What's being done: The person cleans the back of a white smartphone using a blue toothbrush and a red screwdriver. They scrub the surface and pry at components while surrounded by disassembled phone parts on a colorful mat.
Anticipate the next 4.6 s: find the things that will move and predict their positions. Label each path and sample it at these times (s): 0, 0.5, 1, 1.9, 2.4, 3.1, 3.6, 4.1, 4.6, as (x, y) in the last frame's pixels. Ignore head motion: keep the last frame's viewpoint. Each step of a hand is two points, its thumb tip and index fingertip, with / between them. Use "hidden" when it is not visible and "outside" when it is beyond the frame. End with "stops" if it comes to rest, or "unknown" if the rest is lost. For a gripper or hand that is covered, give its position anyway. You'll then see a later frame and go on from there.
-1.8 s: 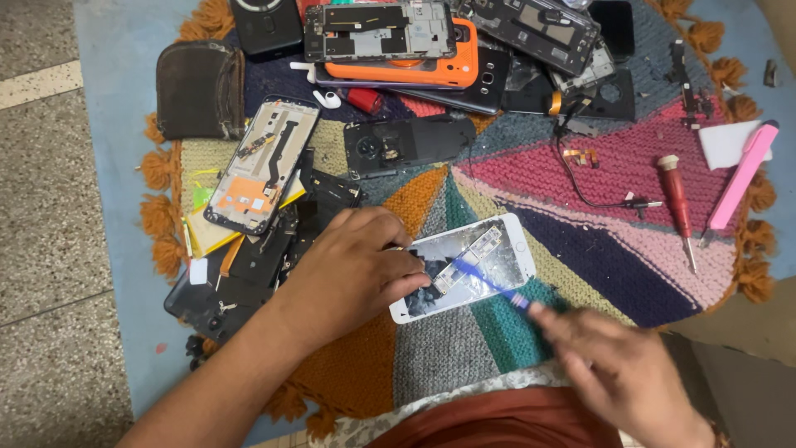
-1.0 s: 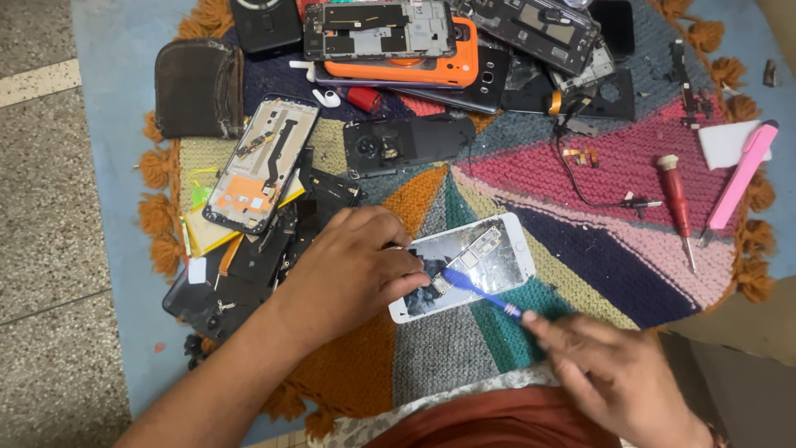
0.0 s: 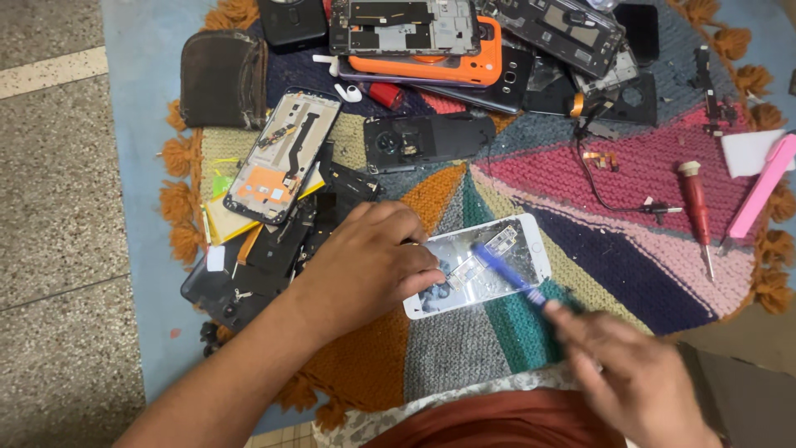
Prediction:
blue toothbrush: (527, 290) (542, 278) (529, 291) (534, 283) (528, 287) (518, 303) (532, 289) (536, 286) (521, 300)
right hand: (571, 350)/(553, 307) (582, 339)/(571, 298) (573, 353)/(553, 309) (571, 347)/(554, 306) (569, 344)/(554, 306) (564, 359)/(541, 323) (578, 349)/(563, 309) (579, 345)/(563, 305) (569, 357)/(548, 322)

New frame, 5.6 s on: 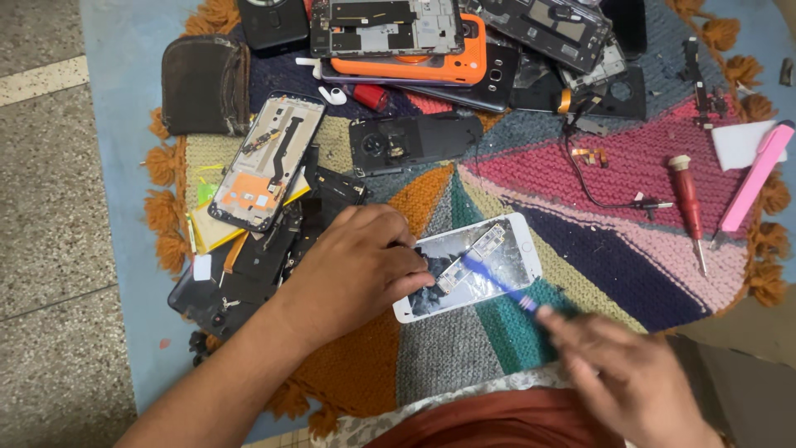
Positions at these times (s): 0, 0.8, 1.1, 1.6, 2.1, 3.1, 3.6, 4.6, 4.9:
blue toothbrush: (519, 297) (526, 287) (526, 286) (526, 285) (520, 294) (512, 305) (514, 297) (528, 282) (528, 282)
right hand: (561, 347)/(538, 317) (566, 344)/(550, 303) (566, 342)/(549, 300) (572, 341)/(555, 301) (560, 346)/(540, 304) (558, 357)/(535, 318) (561, 353)/(538, 310) (570, 339)/(553, 298) (569, 337)/(552, 296)

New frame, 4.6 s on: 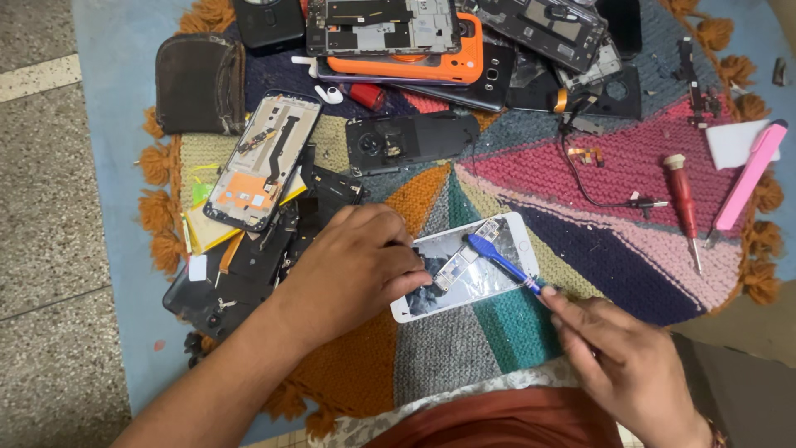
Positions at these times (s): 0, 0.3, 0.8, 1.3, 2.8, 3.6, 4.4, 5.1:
blue toothbrush: (526, 281) (526, 281) (517, 286) (515, 290) (519, 290) (527, 282) (516, 298) (520, 293)
right hand: (568, 338)/(551, 296) (567, 335)/(550, 295) (560, 338)/(543, 305) (557, 342)/(537, 301) (565, 343)/(546, 307) (569, 335)/(555, 296) (560, 346)/(540, 308) (561, 347)/(543, 310)

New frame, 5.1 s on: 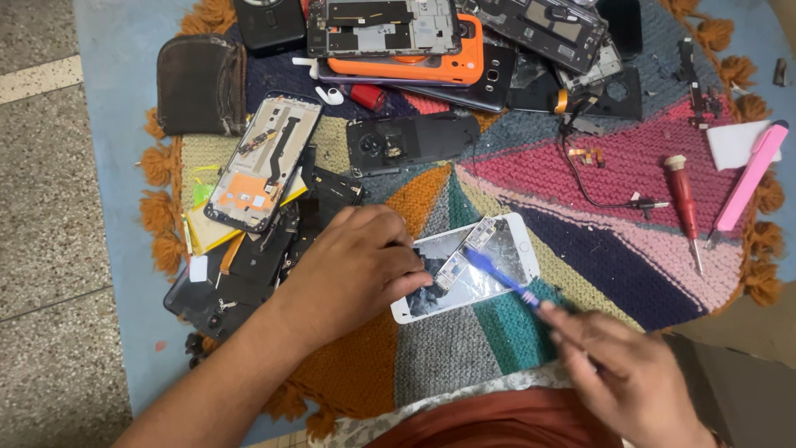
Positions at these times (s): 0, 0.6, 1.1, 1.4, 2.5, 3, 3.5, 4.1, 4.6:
blue toothbrush: (522, 292) (509, 305) (520, 289) (522, 289) (516, 294) (529, 280) (506, 304) stops
right hand: (563, 346)/(545, 310) (554, 357)/(533, 319) (561, 343)/(543, 302) (560, 344)/(539, 305) (565, 343)/(539, 303) (568, 327)/(556, 292) (551, 352)/(529, 321) (556, 349)/(534, 320) (550, 348)/(531, 314)

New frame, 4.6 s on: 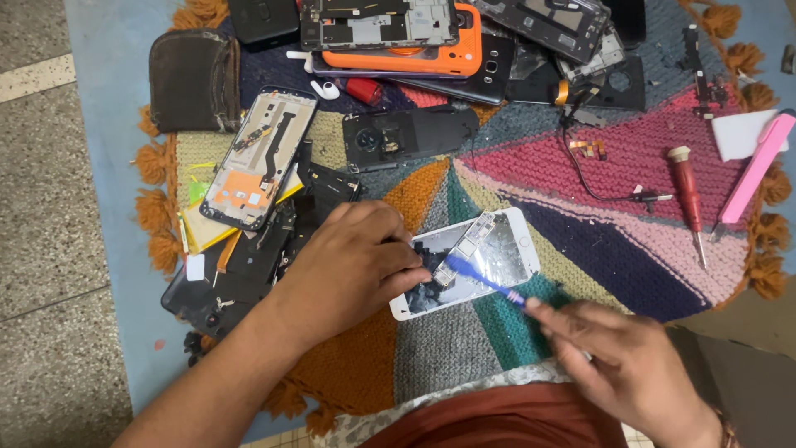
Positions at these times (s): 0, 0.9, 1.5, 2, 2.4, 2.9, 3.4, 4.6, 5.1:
right hand: (551, 344)/(532, 310) (557, 339)/(535, 301) (555, 346)/(529, 310) (558, 332)/(535, 295) (562, 333)/(543, 298) (547, 344)/(525, 309) (557, 334)/(537, 295) (552, 342)/(526, 306) (563, 331)/(540, 298)

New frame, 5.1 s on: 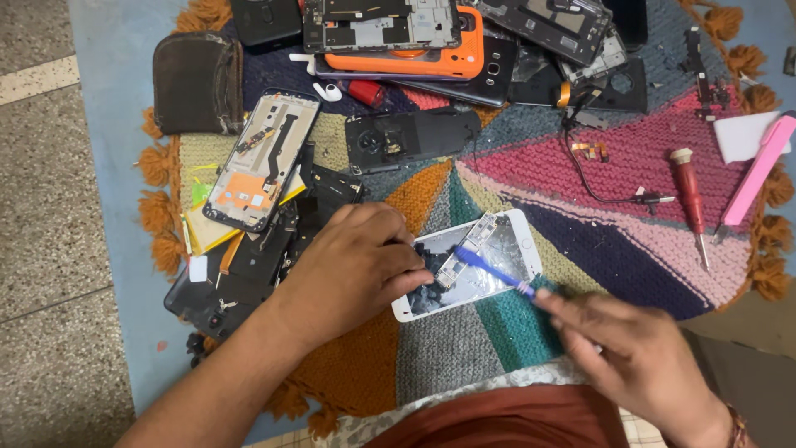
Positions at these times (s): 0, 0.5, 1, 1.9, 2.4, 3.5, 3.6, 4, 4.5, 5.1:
blue toothbrush: (517, 285) (524, 276) (524, 273) (525, 274) (517, 280) (566, 223) (567, 222) (538, 254) (526, 268) (509, 289)
left hand: (428, 287)/(414, 271) (428, 287)/(414, 271) (427, 287)/(413, 271) (428, 287)/(415, 271) (428, 287)/(412, 272) (415, 310)/(417, 271) (421, 328)/(422, 277) (479, 400)/(438, 300) stops
right hand: (566, 332)/(544, 299) (568, 320)/(547, 284) (571, 320)/(549, 284) (571, 323)/(550, 285) (563, 329)/(540, 292) (595, 265)/(597, 229) (596, 263)/(598, 230) (579, 300)/(565, 261) (563, 309)/(549, 274) (557, 325)/(534, 290)

